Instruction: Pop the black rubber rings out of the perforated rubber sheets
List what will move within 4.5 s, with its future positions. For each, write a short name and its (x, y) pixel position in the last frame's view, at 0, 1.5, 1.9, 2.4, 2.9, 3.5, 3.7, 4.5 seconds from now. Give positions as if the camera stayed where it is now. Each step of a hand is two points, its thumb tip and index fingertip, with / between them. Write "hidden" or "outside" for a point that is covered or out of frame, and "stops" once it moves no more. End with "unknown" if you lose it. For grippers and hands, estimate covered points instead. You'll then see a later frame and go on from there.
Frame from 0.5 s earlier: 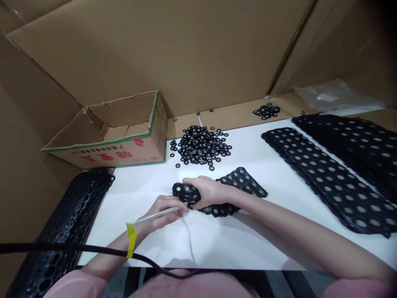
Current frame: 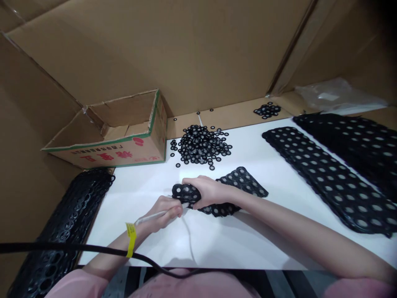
white pen-shaped pick tool: (156, 216) (158, 217) (159, 229) (158, 236) (157, 234) (158, 216) (158, 213) (159, 229)
left hand: (180, 207)/(178, 220) (184, 209)/(173, 223) (184, 214)/(177, 226) (183, 218)/(177, 227) (183, 218)/(176, 228) (183, 209)/(174, 225) (184, 209)/(174, 223) (185, 216)/(175, 229)

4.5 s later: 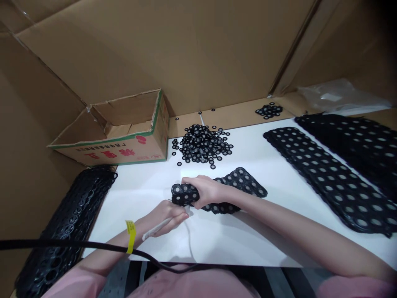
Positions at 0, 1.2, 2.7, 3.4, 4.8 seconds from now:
white pen-shaped pick tool: (160, 226) (153, 187) (157, 193) (157, 194) (157, 180)
left hand: (185, 214)/(176, 227) (166, 177)/(170, 192) (177, 184)/(176, 191) (175, 193)/(174, 191) (175, 173)/(171, 187)
right hand: (195, 207)/(185, 191) (192, 173)/(191, 170) (184, 180)/(186, 181) stops

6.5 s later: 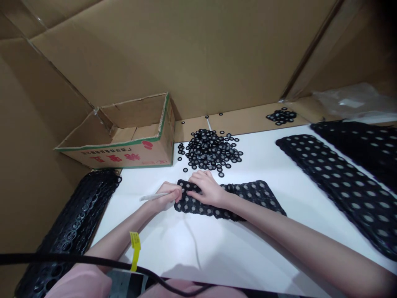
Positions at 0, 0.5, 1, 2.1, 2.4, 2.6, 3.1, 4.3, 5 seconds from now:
white pen-shaped pick tool: (158, 195) (160, 196) (160, 202) (160, 218) (165, 221) (163, 218) (153, 196) (154, 208) (156, 209)
left hand: (181, 191)/(175, 205) (183, 192)/(175, 207) (181, 194)/(180, 206) (182, 201)/(183, 209) (185, 204)/(185, 210) (185, 203)/(186, 209) (174, 189)/(174, 204) (179, 203)/(171, 214) (178, 203)/(171, 214)
right hand: (187, 192)/(189, 187) (187, 194)/(189, 189) (189, 197)/(188, 188) (188, 197)/(187, 186) (186, 195)/(188, 183) (185, 196)/(190, 188) (184, 197)/(193, 191) (186, 201)/(192, 196) (186, 200)/(191, 196)

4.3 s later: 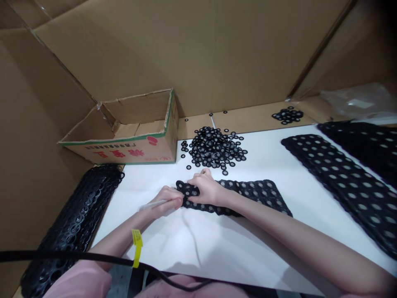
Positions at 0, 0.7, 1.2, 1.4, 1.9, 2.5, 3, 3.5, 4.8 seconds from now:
white pen-shaped pick tool: (158, 204) (159, 204) (158, 200) (158, 204) (154, 203) (156, 201) (158, 206) (161, 206) (153, 187)
left hand: (183, 199)/(175, 210) (182, 200)/(174, 210) (183, 198)/(176, 212) (183, 199)/(177, 214) (178, 199)/(178, 212) (180, 197)/(180, 211) (182, 202)/(179, 217) (186, 207)/(180, 220) (171, 179)/(175, 192)
right hand: (189, 198)/(196, 193) (189, 197)/(194, 193) (189, 199)/(195, 194) (188, 201)/(193, 194) (188, 203)/(196, 196) (189, 204)/(196, 196) (189, 203)/(197, 196) (190, 204)/(197, 198) (183, 182)/(185, 183)

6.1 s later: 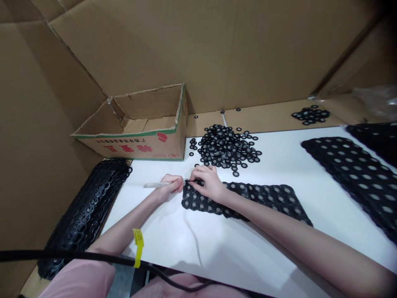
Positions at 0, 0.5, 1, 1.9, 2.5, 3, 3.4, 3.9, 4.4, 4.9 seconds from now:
right hand: (190, 182)/(192, 184) (190, 181)/(193, 183) (189, 188)/(191, 181) (188, 190)/(190, 185) (188, 191)/(190, 186) (188, 190)/(189, 186) (188, 191)/(188, 186) (188, 190)/(189, 185) (187, 189)/(190, 185) (184, 195)/(190, 183)

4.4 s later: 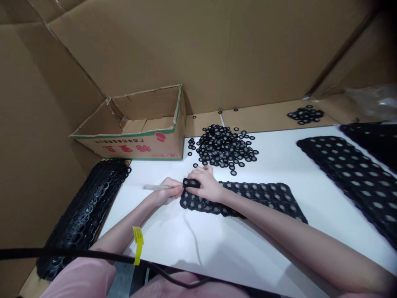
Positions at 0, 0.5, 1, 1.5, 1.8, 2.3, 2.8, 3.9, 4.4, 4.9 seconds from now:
left hand: (183, 186)/(172, 198) (177, 179)/(177, 193) (173, 179)/(174, 194) (181, 185)/(178, 198) (184, 187)/(175, 199) (187, 192)/(177, 202) (183, 189)/(174, 202) (176, 184)/(173, 198) (181, 188)/(173, 201) (181, 189)/(170, 202)
right hand: (186, 188)/(188, 185) (183, 194)/(188, 183) (183, 192)/(194, 187) (184, 193)/(194, 187) (185, 194)/(193, 189) (184, 196)/(193, 190) (185, 194)/(195, 190) (184, 198)/(193, 191) stops

